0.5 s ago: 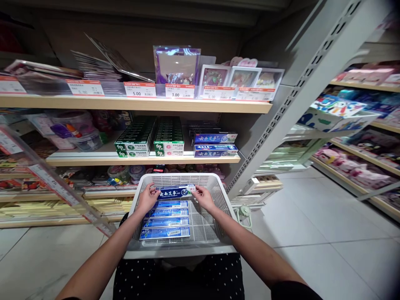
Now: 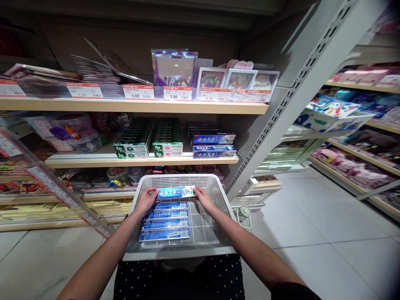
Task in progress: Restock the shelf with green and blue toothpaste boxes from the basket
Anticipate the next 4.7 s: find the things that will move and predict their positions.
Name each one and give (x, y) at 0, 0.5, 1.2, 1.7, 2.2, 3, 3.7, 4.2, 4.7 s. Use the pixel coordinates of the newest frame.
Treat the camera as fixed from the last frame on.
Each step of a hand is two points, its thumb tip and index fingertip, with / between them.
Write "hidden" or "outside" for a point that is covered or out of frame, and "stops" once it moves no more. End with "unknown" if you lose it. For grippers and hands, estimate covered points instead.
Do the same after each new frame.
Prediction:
blue toothpaste box: (175, 193) (177, 194) (209, 152) (216, 143) (214, 140) stops
left hand: (160, 190)/(158, 189) (164, 195)/(162, 190) (192, 154)/(187, 146) (200, 146)/(198, 139) (197, 141)/(195, 136) (186, 163)/(187, 153) (164, 218)/(161, 202) (157, 206)/(162, 197) (154, 209)/(162, 197)
right hand: (194, 188)/(190, 187) (190, 196)/(193, 191) (225, 155)/(230, 146) (230, 146)/(239, 136) (228, 142)/(235, 132) (227, 156)/(236, 141) (181, 213)/(181, 200) (184, 200)/(182, 196) unknown

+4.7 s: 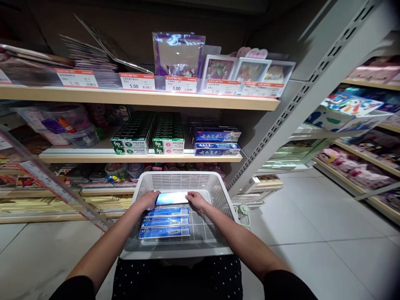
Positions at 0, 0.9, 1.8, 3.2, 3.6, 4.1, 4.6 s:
blue toothpaste box: (172, 198) (175, 188) (223, 142) (217, 135) stops
blue toothpaste box: (167, 212) (167, 212) (167, 212) (167, 212) (170, 213) (179, 200) (180, 197)
blue toothpaste box: (166, 221) (166, 221) (166, 221) (166, 221) (168, 222) (179, 207) (180, 205)
blue toothpaste box: (165, 232) (165, 232) (165, 232) (165, 232) (166, 233) (178, 216) (180, 214)
left hand: (154, 207)/(161, 194) (164, 190)/(162, 182) (204, 144)/(201, 137) (195, 168)/(196, 157) (158, 241)/(168, 212) (169, 225)/(175, 200) (174, 201)/(174, 191)

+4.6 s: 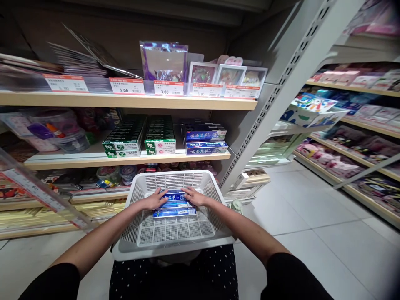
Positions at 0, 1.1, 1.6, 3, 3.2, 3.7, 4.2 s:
blue toothpaste box: (175, 197) (174, 193) (180, 183) (206, 136) stops
left hand: (169, 200)/(168, 191) (164, 195)/(159, 193) (167, 186)/(161, 182) (190, 137)/(188, 134) (192, 138)/(189, 137) (182, 182)/(185, 171) (164, 216)/(164, 199)
right hand: (183, 196)/(181, 190) (188, 191)/(193, 189) (194, 183)/(200, 177) (219, 137)/(226, 130) (219, 137)/(227, 129) (204, 179)/(204, 162) (184, 219)/(184, 199)

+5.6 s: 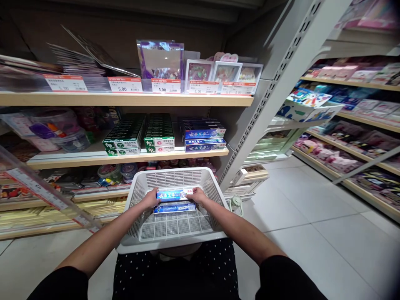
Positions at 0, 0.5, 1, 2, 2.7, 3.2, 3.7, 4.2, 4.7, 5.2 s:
blue toothpaste box: (174, 195) (174, 194) (196, 153) (205, 136) stops
blue toothpaste box: (174, 208) (174, 208) (174, 208) (174, 208) (174, 208) (174, 209) (175, 207) (174, 204) (175, 195) (177, 193)
left hand: (160, 201)/(159, 189) (162, 196)/(159, 195) (177, 156)/(172, 150) (188, 136)/(187, 133) (184, 161)/(186, 147) (166, 196)/(169, 195) (159, 216)/(165, 205) (162, 204)/(161, 196) (161, 192)/(159, 191) (163, 190)/(160, 189)
right hand: (186, 196)/(191, 192) (187, 194)/(191, 192) (208, 153)/(216, 145) (216, 135)/(223, 127) (202, 160)/(204, 145) (190, 207)/(185, 191) (192, 213)/(187, 205) (189, 201)/(192, 194) unknown

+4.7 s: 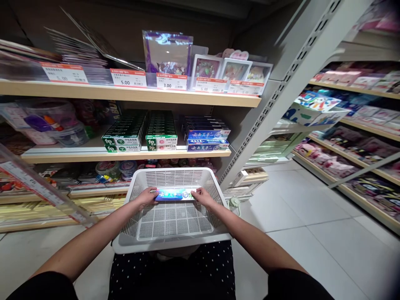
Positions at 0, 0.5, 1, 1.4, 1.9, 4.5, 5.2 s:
blue toothpaste box: hidden hidden hidden hidden hidden (215, 116) (157, 184)
blue toothpaste box: hidden hidden hidden hidden hidden (215, 125) (157, 191)
blue toothpaste box: (208, 134) (208, 134) hidden hidden hidden (218, 133) (157, 199)
blue toothpaste box: (175, 195) (178, 193) (212, 138) (213, 136) (214, 134) (221, 143) (157, 211)
left hand: (161, 191)/(159, 190) (163, 190)/(160, 189) (194, 138)/(192, 130) (194, 135)/(193, 130) (174, 174)/(182, 169) (188, 117)/(197, 124) (141, 186)/(139, 183)

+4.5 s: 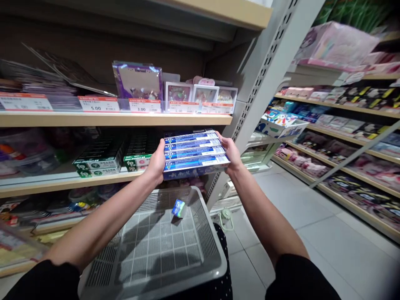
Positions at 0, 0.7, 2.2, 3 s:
blue toothpaste box: (179, 209) (179, 209) (142, 217) (131, 243)
blue toothpaste box: (189, 136) (138, 208) hidden (130, 216)
blue toothpaste box: (192, 144) (137, 216) hidden (129, 224)
blue toothpaste box: (194, 152) (137, 226) (126, 242) hidden
blue toothpaste box: (196, 163) (136, 241) (120, 259) (120, 259)
left hand: (163, 139)/(174, 144) (117, 214)/(117, 209) (125, 220)/(131, 203) (73, 237)/(80, 223)
right hand: (222, 144)/(212, 140) (161, 206)/(159, 199) (161, 209)/(158, 196) (147, 250)/(143, 234)

